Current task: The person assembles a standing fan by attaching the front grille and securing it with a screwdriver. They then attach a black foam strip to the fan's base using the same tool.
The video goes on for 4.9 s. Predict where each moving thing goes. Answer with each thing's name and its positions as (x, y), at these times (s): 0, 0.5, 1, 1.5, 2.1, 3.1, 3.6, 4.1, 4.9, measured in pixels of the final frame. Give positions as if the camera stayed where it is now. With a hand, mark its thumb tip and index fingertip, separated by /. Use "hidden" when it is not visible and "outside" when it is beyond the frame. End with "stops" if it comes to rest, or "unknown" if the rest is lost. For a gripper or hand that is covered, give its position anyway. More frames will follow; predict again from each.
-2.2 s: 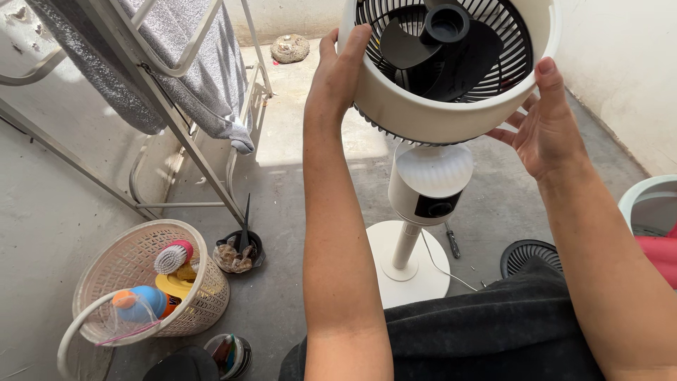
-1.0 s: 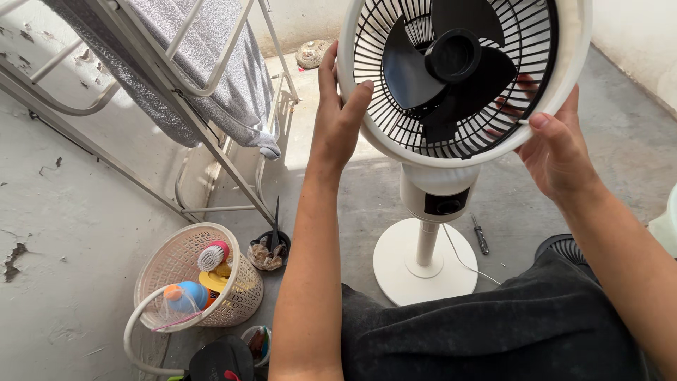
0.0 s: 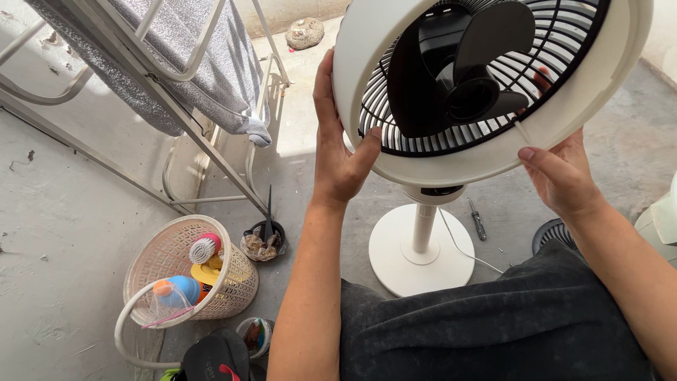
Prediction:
white standing fan with black blades and rear grille: (444, 143) (444, 143) (445, 147) (446, 147) (444, 151) (426, 137) (427, 143) (425, 134) (434, 132)
white fan housing ring: (487, 69) (485, 72) (480, 77) (484, 76) (485, 79) (443, 104) (447, 117) (450, 92) (472, 64)
left hand: (380, 141)/(330, 64) (378, 137)/(329, 68) (374, 151)/(325, 77) (381, 142)/(327, 76) (378, 140)/(327, 75) (409, 157)/(414, 157) (411, 163)/(416, 171) (407, 158)/(411, 159) (415, 149)/(406, 148)
right hand: (524, 159)/(540, 75) (521, 157)/(540, 82) (522, 171)/(560, 93) (551, 263)/(549, 261) (494, 244)/(496, 238) (456, 172)/(453, 171) (441, 180)/(435, 176) (458, 168)/(449, 167) (557, 103)/(549, 49)

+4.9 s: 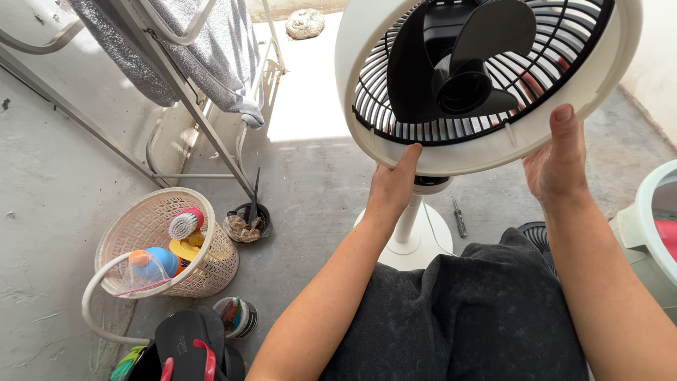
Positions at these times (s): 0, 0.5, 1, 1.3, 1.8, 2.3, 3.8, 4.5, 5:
white standing fan with black blades and rear grille: (439, 132) (439, 141) (437, 136) (438, 140) (442, 143) (459, 141) (443, 147) (444, 131) (448, 130)
white fan housing ring: (484, 69) (495, 68) (496, 64) (496, 69) (491, 58) (504, 64) (454, 87) (375, 95) (376, 93)
left hand: (418, 147)/(407, 147) (395, 129)/(353, 103) (379, 110)/(350, 72) (378, 113)/(348, 73) (381, 101)/(357, 82) (429, 40)/outside (361, 115)/(365, 112) (351, 63)/(376, 66) (334, 75)/(373, 78)
right hand: (565, 114)/(558, 63) (568, 115)/(551, 59) (573, 116)/(534, 73) (567, 121)/(530, 75) (575, 120)/(551, 72) (617, 115)/(583, 52) (546, 123)/(593, 30) (460, 199)/(519, 117) (470, 192)/(515, 123)

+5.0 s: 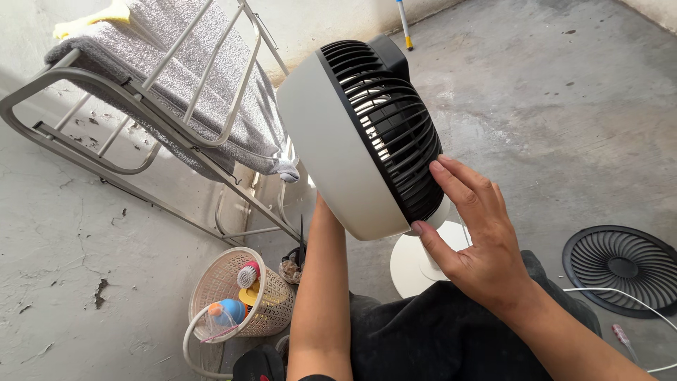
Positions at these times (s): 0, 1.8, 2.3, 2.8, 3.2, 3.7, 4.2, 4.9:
white standing fan with black blades and rear grille: (410, 164) (466, 151) (478, 153) (436, 153) (406, 154) (402, 160) (410, 170) (410, 171)
white fan housing ring: (338, 150) hidden hidden hidden (321, 139) (329, 142) (335, 147) (338, 158)
red-handled screwdriver: hidden (661, 319) (661, 319) (567, 347) (572, 279) (580, 158) (409, 12) (383, 40)
right hand: (417, 230)/(433, 168) (417, 217)/(432, 165) (431, 209)/(436, 162) (553, 304)/(554, 297) (537, 345)/(542, 320) (542, 187)/(550, 183) (459, 13)/(455, 10) (441, 31)/(434, 30)

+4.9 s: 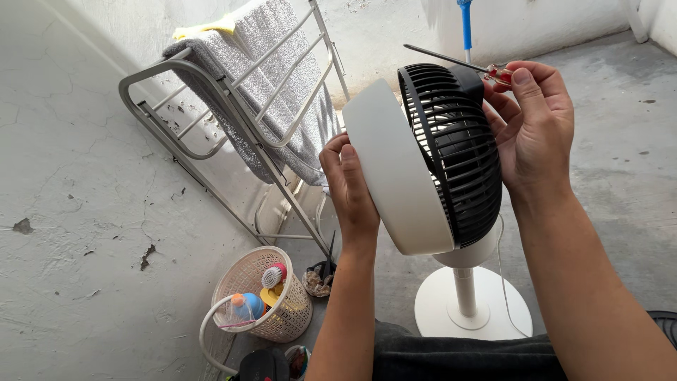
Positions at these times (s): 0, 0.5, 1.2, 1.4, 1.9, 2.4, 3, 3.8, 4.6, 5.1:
white standing fan with black blades and rear grille: (463, 196) (466, 200) (460, 195) (464, 194) (468, 196) (473, 198) (479, 198) stops
white fan housing ring: (394, 169) (397, 166) (398, 163) (393, 163) (380, 164) (383, 169) (397, 165) (413, 168) stops
red-handled screwdriver: (472, 66) (470, 69) (466, 72) (468, 73) (477, 64) (491, 63) (513, 87) (542, 118) stops
left hand: (350, 148)/(359, 137) (349, 136)/(347, 96) (355, 103)/(348, 88) (353, 106)/(347, 84) (346, 105)/(339, 95) (351, 106)/(348, 97) (361, 101)/(356, 92) (368, 101)/(365, 91) (371, 104)/(369, 97) (372, 103)/(371, 97)
right hand: (523, 69)/(515, 68) (519, 70)/(513, 70) (517, 75)/(512, 74) (520, 76)/(515, 75) (519, 71)/(513, 72) (512, 75)/(504, 71) (564, 75)/(544, 88) (641, 69)/(591, 105) (646, 73)/(597, 106) (637, 72)/(589, 108)

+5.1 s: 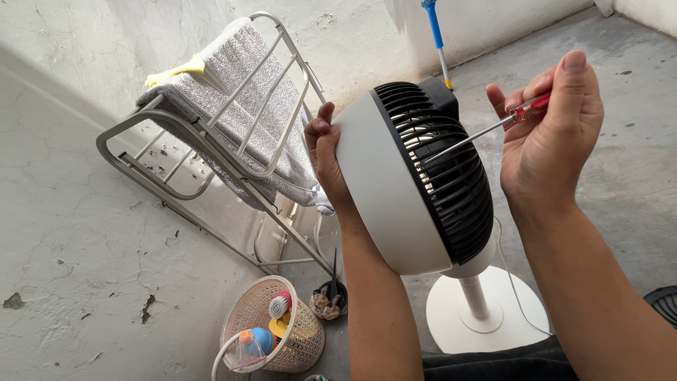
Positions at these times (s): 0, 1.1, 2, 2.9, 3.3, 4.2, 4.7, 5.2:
red-handled screwdriver: (494, 126) (509, 133) (521, 131) stops
right hand: (578, 66)/(541, 106) (545, 130)/(536, 118) (574, 98)/(551, 121) (556, 108)/(545, 131) (560, 114)/(550, 105) (573, 103)/(560, 105) (573, 89)/(548, 126) (559, 120)/(554, 106)

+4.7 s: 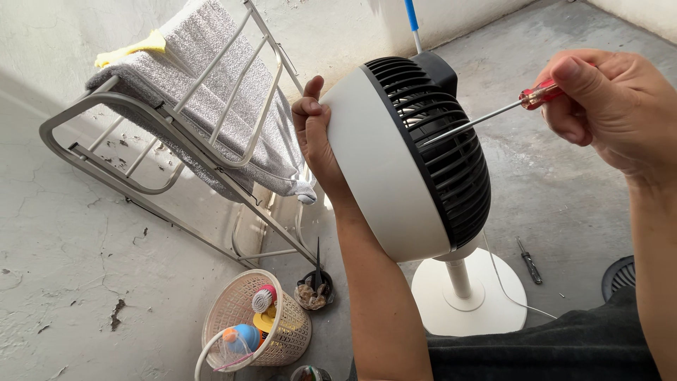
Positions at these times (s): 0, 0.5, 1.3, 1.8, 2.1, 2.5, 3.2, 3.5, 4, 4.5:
red-handled screwdriver: (508, 108) (512, 105) (502, 106) (502, 113) (498, 115) (504, 115) (508, 112) (510, 107) (524, 100) (511, 102)
right hand: (565, 59)/(537, 100) (552, 93)/(546, 78) (542, 74)/(534, 83) (535, 96)/(530, 86) (531, 96)/(521, 101) (539, 76)/(534, 107) (562, 67)/(531, 89) (570, 62)/(546, 83) (580, 63)/(556, 62) (559, 49)/(545, 90)

